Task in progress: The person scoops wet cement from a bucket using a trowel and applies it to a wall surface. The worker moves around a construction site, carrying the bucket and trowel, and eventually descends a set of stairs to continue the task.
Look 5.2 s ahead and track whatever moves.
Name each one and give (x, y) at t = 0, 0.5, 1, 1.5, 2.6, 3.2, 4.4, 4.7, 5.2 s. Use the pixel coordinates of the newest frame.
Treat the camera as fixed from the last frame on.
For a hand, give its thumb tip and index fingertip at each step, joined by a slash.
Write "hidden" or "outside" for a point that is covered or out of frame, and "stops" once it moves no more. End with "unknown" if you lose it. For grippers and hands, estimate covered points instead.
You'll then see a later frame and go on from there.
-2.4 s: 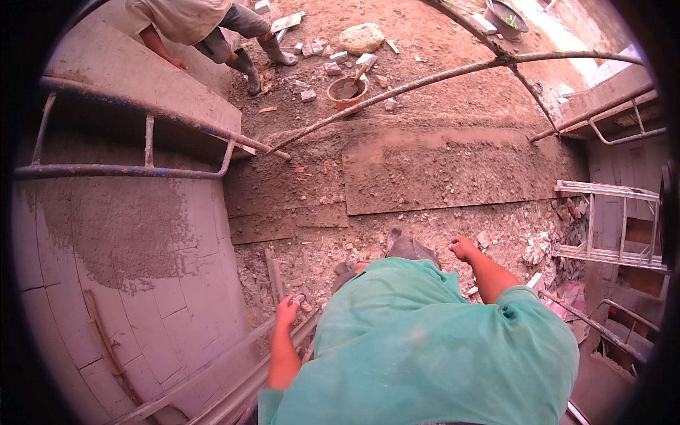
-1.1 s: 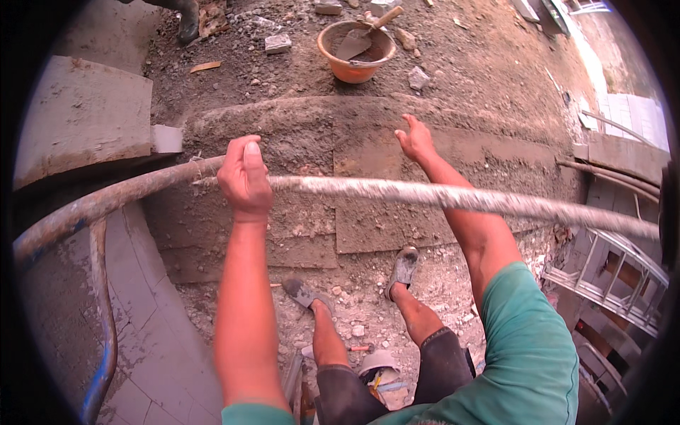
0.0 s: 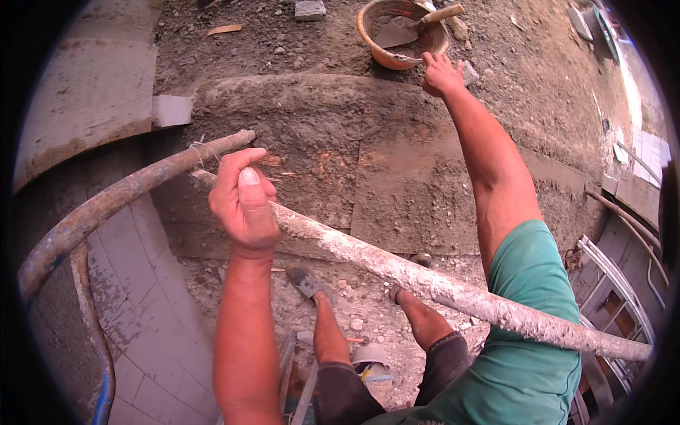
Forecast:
orange plastic bucket: (402, 33) (404, 31) (403, 34) (404, 43) (321, 259) (324, 250) (303, 268) (291, 268) (284, 260)
wooden-handled trowel: (412, 25) (412, 25) (412, 25) (418, 41) (333, 294) (332, 261) (364, 139) (341, 151) (356, 176)
left hand: (247, 172)/(262, 150) (245, 170)/(260, 149) (246, 172)/(262, 150) (245, 171)/(261, 150) (279, 264)/(259, 248) (292, 265)/(287, 257) (289, 296)/(290, 291) (280, 296)/(283, 292) (273, 288)/(277, 285)
right hand: (431, 75)/(427, 57) (432, 81)/(427, 60) (432, 70)/(423, 60) (422, 85)/(415, 76) (312, 255)/(307, 254) (330, 287)/(346, 282) (357, 180)/(363, 168) (340, 178)/(345, 167) (369, 227)/(373, 212)

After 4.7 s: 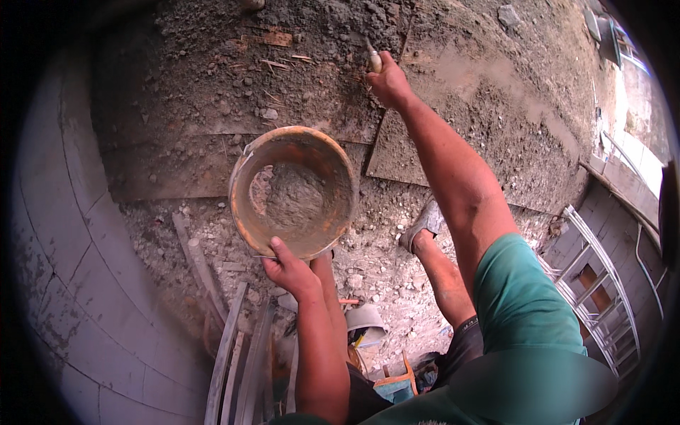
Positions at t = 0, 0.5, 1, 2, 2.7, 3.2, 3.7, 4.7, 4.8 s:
orange plastic bucket: (293, 193) (283, 179) (284, 184) (266, 186) (263, 194) (266, 194) (252, 201) (228, 223) (222, 239)
wooden-handled trowel: (370, 47) (402, 68) (387, 28) (316, 73) (355, 14) (357, 33) (301, 70) (322, 91) (317, 89)
left hand: (274, 240)/(276, 235) (263, 227)/(267, 224) (264, 233)/(268, 228) (253, 235)/(255, 231) (252, 240)/(255, 236) (253, 241)/(255, 236) (244, 247)/(248, 243) (236, 267)/(236, 258) (229, 283)/(231, 272)
right hand: (368, 75)/(375, 64) (412, 138)/(418, 118) (382, 79)/(392, 67) (371, 133)/(365, 112) (392, 53)/(390, 42) (389, 88)/(390, 71) (332, 108)/(334, 98) (384, 162)/(385, 130) (377, 159)/(384, 135)

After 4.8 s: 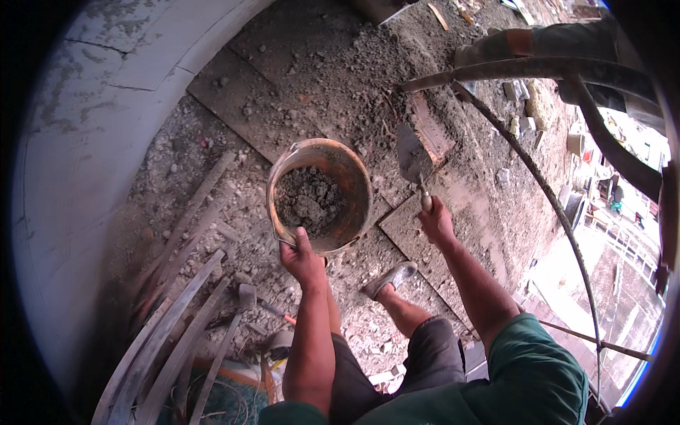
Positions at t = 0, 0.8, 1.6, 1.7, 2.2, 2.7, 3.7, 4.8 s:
orange plastic bucket: (319, 197) (274, 141) (278, 111) (278, 109) (277, 106) (265, 100) (250, 91) (246, 96)
wooden-handled trowel: (415, 163) (387, 123) (372, 66) (384, 66) (387, 91) (352, 46) (325, 20) (343, 33)
left hand: (298, 229)/(294, 224) (249, 179)/(248, 179) (255, 126)/(251, 130) (254, 123)/(250, 128) (251, 120)/(247, 124) (242, 115)/(237, 119) (225, 106)/(226, 114) (224, 113)/(220, 119)
right hand: (420, 213)/(427, 204) (388, 172)/(397, 168) (362, 102)/(371, 93) (370, 100)/(382, 94) (358, 115)/(368, 115) (343, 75)/(350, 66) (315, 35)/(321, 32) (324, 62)/(335, 58)

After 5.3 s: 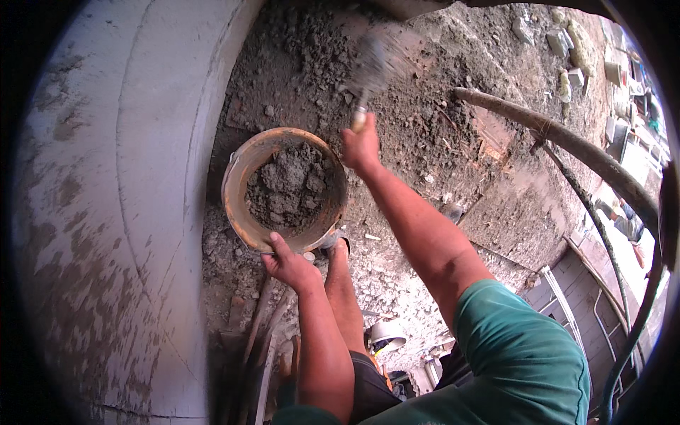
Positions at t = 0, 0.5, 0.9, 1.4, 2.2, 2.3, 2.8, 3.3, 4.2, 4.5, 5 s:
orange plastic bucket: (285, 191) (281, 194) (283, 192) (281, 195) (252, 220) (252, 222) (261, 200) (270, 196) (265, 207) stops
wooden-handled trowel: (370, 72) (295, 48) (385, 72) (333, 20) (269, 54) (268, 56) (346, 89) (339, 25) (270, 79) (284, 136) (455, 136)
left hand: (271, 234)/(272, 232) (269, 239)/(269, 236) (269, 236)/(271, 233) (269, 239)/(271, 236) (246, 261)/(248, 261) (246, 261)/(249, 262) (256, 246)/(251, 243) (260, 241)/(256, 237) (256, 250)/(262, 255) (257, 250)/(258, 254) (268, 249)/(256, 254)
right hand: (347, 129)/(360, 113) (302, 100)/(308, 81) (387, 142)/(394, 129) (334, 68)/(339, 51) (260, 115)/(271, 101) (257, 118)/(267, 102) (376, 153)/(374, 140) (354, 50)/(352, 31) (291, 135)/(291, 119) (344, 175)/(340, 160) (446, 192)/(454, 183)

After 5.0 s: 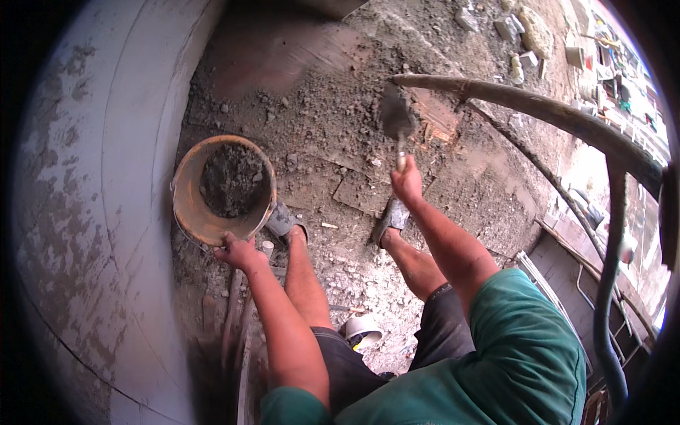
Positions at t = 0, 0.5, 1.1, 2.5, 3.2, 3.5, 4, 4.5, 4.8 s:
orange plastic bucket: (224, 191) (242, 214) (333, 232) (330, 225) (232, 272) (237, 273) (236, 272) (238, 267) (230, 266)
wooden-handled trowel: (396, 119) (352, 124) (243, 171) (346, 114) (293, 177) (264, 192) (332, 173) (222, 156) (283, 164)
left hand: (226, 233)/(217, 241) (258, 257)/(242, 259) (333, 262)/(313, 257) (332, 258)/(315, 252) (252, 311)/(241, 315) (250, 311)/(241, 313) (252, 309)/(244, 312) (252, 302)/(243, 304) (247, 301)/(234, 303)
right hand: (392, 172)/(400, 163) (356, 176)/(362, 163) (308, 178)/(299, 167) (381, 161)/(379, 147) (326, 216)/(325, 205) (313, 217)/(310, 206) (358, 207)/(356, 189) (259, 182)/(256, 170) (327, 204)/(323, 190)

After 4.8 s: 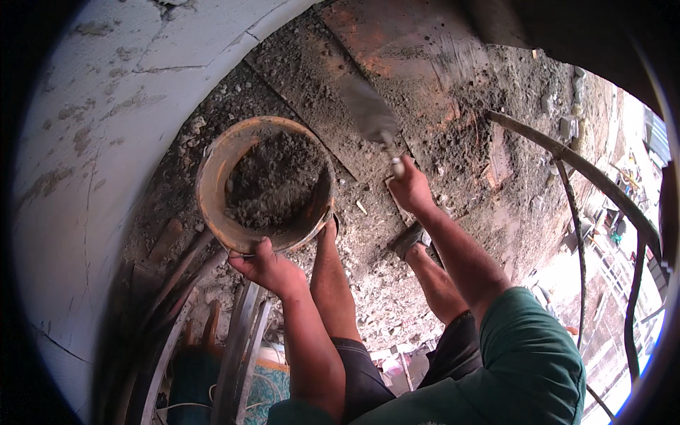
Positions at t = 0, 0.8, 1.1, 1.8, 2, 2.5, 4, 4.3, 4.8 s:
orange plastic bucket: (266, 186) (252, 194) (253, 191) (270, 170) (302, 171) (399, 266) (466, 342) (471, 342) (465, 333)
wooden-handled trowel: (373, 119) (287, 96) (372, 123) (383, 150) (465, 200) (473, 253) (433, 360) (448, 349) (450, 341)
left hand: (265, 241)/(241, 237) (253, 245)/(237, 246) (253, 242)/(235, 243) (259, 221)/(241, 220) (285, 230)/(264, 224) (375, 304)/(358, 293) (461, 355)/(468, 347) (469, 347)/(475, 341) (461, 344)/(467, 338)
right hand: (393, 181)/(396, 166) (334, 144)/(333, 132) (383, 174)/(385, 161) (411, 210)/(414, 196) (453, 252)/(461, 242) (469, 296)/(475, 287) (421, 369)/(421, 368) (434, 364)/(433, 362) (442, 350)/(441, 348)

